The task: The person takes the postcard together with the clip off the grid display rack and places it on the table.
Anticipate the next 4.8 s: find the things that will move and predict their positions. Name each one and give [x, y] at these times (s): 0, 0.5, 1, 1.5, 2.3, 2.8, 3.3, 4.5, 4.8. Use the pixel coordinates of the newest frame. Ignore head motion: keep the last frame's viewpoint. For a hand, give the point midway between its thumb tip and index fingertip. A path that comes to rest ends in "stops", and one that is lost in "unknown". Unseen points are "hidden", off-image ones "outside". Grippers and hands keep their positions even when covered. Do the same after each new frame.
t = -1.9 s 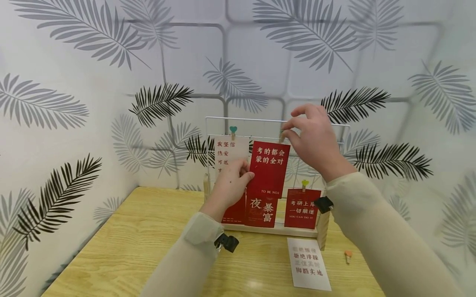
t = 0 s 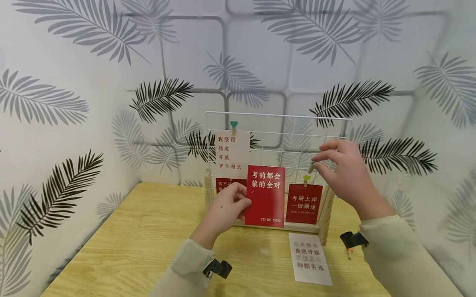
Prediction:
red postcard reading TO BE NO.1: [265, 196] [263, 210] [264, 223] [264, 233] [264, 242] [264, 247] [266, 251] [274, 252] [274, 253]
teal heart clip: [312, 167] [317, 182] [327, 196] [337, 212] [352, 231] [355, 241] [357, 248] [357, 254] [359, 255]
left hand: [250, 194] [249, 207] [250, 217] [252, 224] [253, 233] [253, 239] [254, 241] [260, 240] [259, 241]
right hand: [309, 162] [316, 177] [325, 192] [332, 202] [342, 220] [347, 227] [348, 233] [346, 239] [347, 241]

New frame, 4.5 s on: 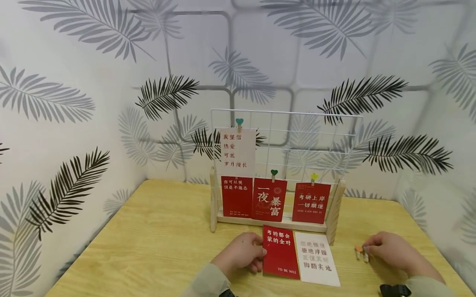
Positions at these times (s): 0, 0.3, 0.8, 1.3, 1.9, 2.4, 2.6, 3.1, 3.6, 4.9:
left hand: [266, 239] [265, 240] [264, 237] [262, 233] [259, 227] [255, 219] [253, 217] [251, 214] [247, 210] [236, 195]
right hand: [354, 240] [355, 241] [353, 236] [350, 226] [341, 221] [324, 220] [323, 218] [318, 218] [310, 218] [286, 181]

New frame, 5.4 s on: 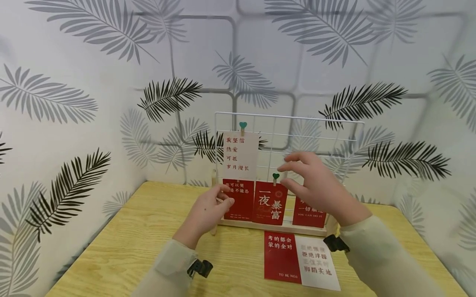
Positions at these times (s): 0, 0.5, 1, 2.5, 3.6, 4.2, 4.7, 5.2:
left hand: [234, 191] [233, 182] [230, 172] [230, 156] [229, 157] stops
right hand: [278, 175] [271, 165] [265, 148] [247, 128] stops

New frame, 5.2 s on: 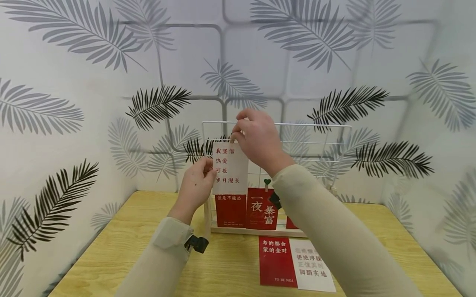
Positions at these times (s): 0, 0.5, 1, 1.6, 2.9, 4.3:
white postcard reading 我坚信: [230, 168] [230, 169] [228, 170] [229, 178] [234, 205] [235, 241]
teal heart clip: [232, 139] [237, 139] [239, 141] [246, 148] [271, 179] [332, 205]
left hand: [219, 166] [218, 166] [218, 167] [218, 174] [224, 200] [225, 233]
right hand: [235, 135] [240, 136] [243, 137] [247, 144] [271, 173] [329, 201]

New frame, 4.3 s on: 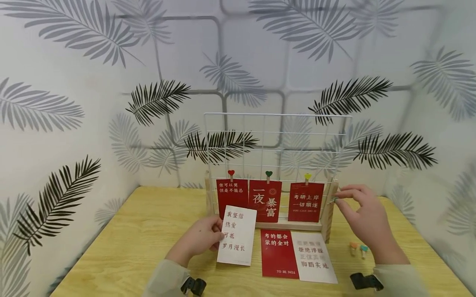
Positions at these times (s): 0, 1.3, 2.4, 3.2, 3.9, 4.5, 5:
white postcard reading 我坚信: [237, 235] [248, 239] [251, 246] [246, 243] [249, 246] [252, 248] [252, 248]
teal heart clip: [333, 199] [347, 229] [345, 246] stops
left hand: [227, 227] [231, 234] [233, 239] [233, 239] [235, 235] [240, 229] [251, 223]
right hand: [330, 195] [339, 220] [338, 234] [338, 234] [335, 227] [334, 213] [332, 200]

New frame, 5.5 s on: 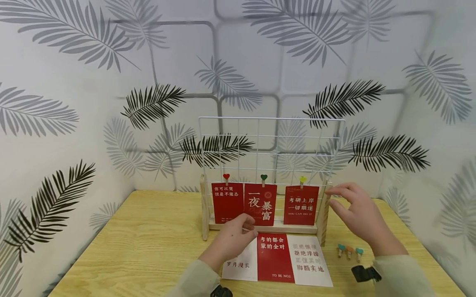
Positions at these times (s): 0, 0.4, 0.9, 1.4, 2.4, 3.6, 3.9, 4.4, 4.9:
red postcard reading YOU CAN DO IT: [300, 205] [300, 205] [300, 205] [300, 205] [302, 210] [301, 213] [299, 214] [293, 218] [284, 223]
yellow heart clip: [302, 181] [302, 181] [302, 181] [302, 181] [302, 180] [302, 183] [303, 182] [307, 183] [313, 188]
left hand: [257, 221] [269, 217] [281, 210] [285, 203] [287, 203] [286, 204] [283, 204] [279, 207] [270, 212]
right hand: [321, 193] [315, 189] [306, 182] [302, 179] [297, 176] [299, 179] [300, 178] [305, 178] [310, 184]

